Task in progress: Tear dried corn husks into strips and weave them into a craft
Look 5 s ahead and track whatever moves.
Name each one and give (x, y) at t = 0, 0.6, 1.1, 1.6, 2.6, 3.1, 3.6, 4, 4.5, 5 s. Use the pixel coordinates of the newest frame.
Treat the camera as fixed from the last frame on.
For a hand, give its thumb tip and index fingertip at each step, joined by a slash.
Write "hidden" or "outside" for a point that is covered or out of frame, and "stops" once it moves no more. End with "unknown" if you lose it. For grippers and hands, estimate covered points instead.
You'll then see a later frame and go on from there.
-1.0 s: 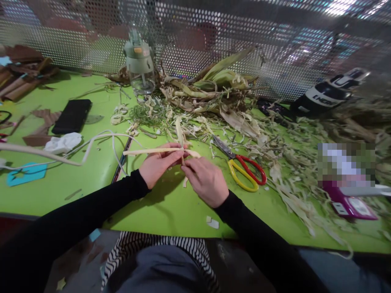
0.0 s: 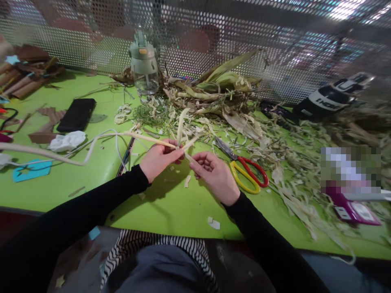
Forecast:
woven corn husk strips: (183, 150) (186, 161) (182, 163) (183, 164) (191, 175) (194, 177) (192, 176) (192, 176) (192, 171) (192, 172)
left hand: (186, 151)/(182, 149) (192, 166)/(188, 170) (187, 172)/(183, 173) (190, 169)/(186, 182) (195, 177)/(193, 181) (196, 184)/(197, 178) (196, 183)/(196, 180) (197, 180)/(196, 178) (195, 177)/(192, 175) (196, 176)/(195, 176)
right hand: (189, 163)/(192, 162) (191, 163)/(198, 154) (188, 168)/(184, 165) (187, 167)/(185, 157) (198, 171)/(193, 173) (198, 172)/(198, 174) (194, 174)/(194, 178) (200, 171)/(193, 175) (200, 171)/(194, 172) (197, 171)/(191, 172)

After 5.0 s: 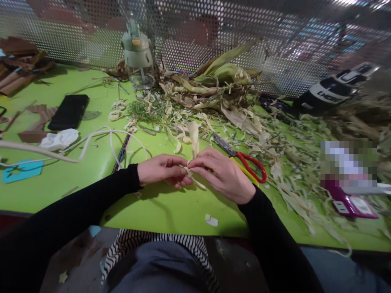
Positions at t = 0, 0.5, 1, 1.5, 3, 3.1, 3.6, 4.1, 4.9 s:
woven corn husk strips: (189, 168) (185, 170) (188, 162) (186, 149) (191, 175) (193, 180) (188, 159) (181, 164) (184, 147)
left hand: (192, 173)/(192, 172) (192, 175)/(193, 173) (194, 169)/(190, 170) (187, 151)/(188, 151) (199, 189)/(197, 184) (200, 194)/(195, 191) (191, 165)/(188, 161) (195, 176)/(187, 181) (185, 151)/(193, 142)
right hand: (193, 168)/(188, 169) (191, 171)/(184, 170) (193, 163)/(193, 162) (202, 156)/(200, 155) (196, 155)/(192, 159) (199, 151)/(196, 156) (194, 162)/(201, 175) (186, 165)/(184, 158) (184, 162)/(188, 165)

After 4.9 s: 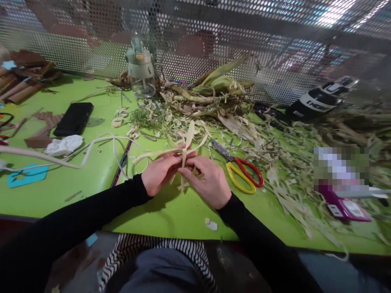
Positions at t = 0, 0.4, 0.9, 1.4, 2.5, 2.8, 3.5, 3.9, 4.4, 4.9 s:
woven corn husk strips: (184, 152) (187, 159) (189, 163) (187, 162) (185, 166) (183, 155) (188, 163) (187, 163) (185, 160) (180, 156)
left hand: (185, 156)/(192, 148) (187, 166)/(190, 163) (189, 170)/(193, 167) (192, 163)/(190, 168) (190, 164)/(185, 163) (186, 157)/(186, 153) (185, 166)/(189, 161) (185, 164)/(190, 162) (187, 161)/(187, 159) (179, 158)/(183, 157)
right hand: (184, 167)/(188, 170) (187, 174)/(195, 186) (198, 155)/(197, 169) (197, 158)/(196, 171) (189, 171)/(188, 182) (183, 170)/(187, 177) (184, 179)/(192, 193) (181, 178)/(191, 191) (192, 160)/(192, 167) (209, 150)/(201, 162)

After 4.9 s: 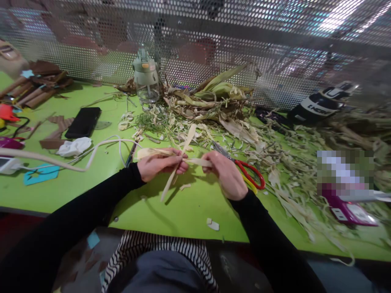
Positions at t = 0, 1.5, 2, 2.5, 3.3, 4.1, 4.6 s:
woven corn husk strips: (182, 158) (192, 167) (189, 162) (185, 154) (183, 167) (183, 159) (183, 161)
left hand: (182, 159)/(185, 158) (196, 165)/(193, 172) (191, 165)/(191, 164) (186, 156)/(187, 153) (186, 169)/(185, 167) (185, 159)/(182, 156) (188, 161)/(184, 158)
right hand: (210, 152)/(202, 164) (202, 155)/(198, 162) (199, 155)/(194, 162) (186, 167)/(192, 172) (187, 168)/(190, 171) (192, 170)/(189, 165) (192, 169)/(184, 165)

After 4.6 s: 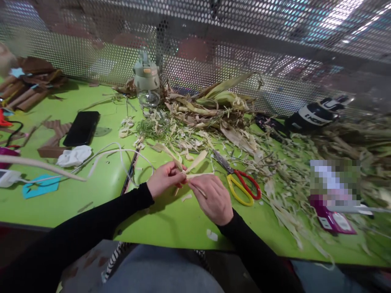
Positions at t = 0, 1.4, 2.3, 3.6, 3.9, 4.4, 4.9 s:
woven corn husk strips: (185, 174) (190, 177) (190, 180) (187, 185) (186, 185) (190, 189) (193, 185)
left hand: (189, 174)/(185, 170) (195, 180)/(190, 180) (188, 182)/(188, 192) (198, 182)/(195, 188) (197, 180)/(195, 186) (197, 180)/(194, 186) (198, 190)/(196, 184)
right hand: (193, 184)/(186, 180) (193, 177)/(192, 177) (193, 177)/(190, 169) (192, 184)/(185, 179) (191, 186)/(186, 181) (194, 185)/(192, 185) (197, 183)/(194, 183)

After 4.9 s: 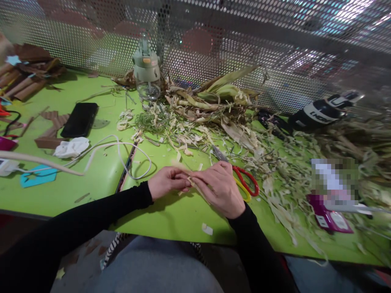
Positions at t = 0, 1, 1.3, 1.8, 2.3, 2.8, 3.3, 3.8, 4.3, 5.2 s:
woven corn husk strips: (190, 179) (191, 179) (192, 178) (192, 172) (194, 175) (194, 175) (193, 177) (195, 187) (193, 185) (184, 169)
left hand: (195, 184)/(193, 179) (194, 185)/(193, 181) (194, 183)/(191, 179) (194, 176)/(191, 172) (194, 178)/(192, 173) (194, 182)/(194, 172) (194, 181)/(196, 172) (196, 190)/(193, 182) (198, 189)/(194, 183) (186, 162)/(185, 170)
right hand: (194, 177)/(192, 177) (196, 182)/(193, 183) (197, 181)/(193, 181) (202, 172)/(201, 170) (201, 173)/(198, 170) (197, 174)/(199, 173) (205, 166)/(198, 173) (198, 175)/(197, 179) (195, 175)/(196, 176) (198, 174)/(202, 184)

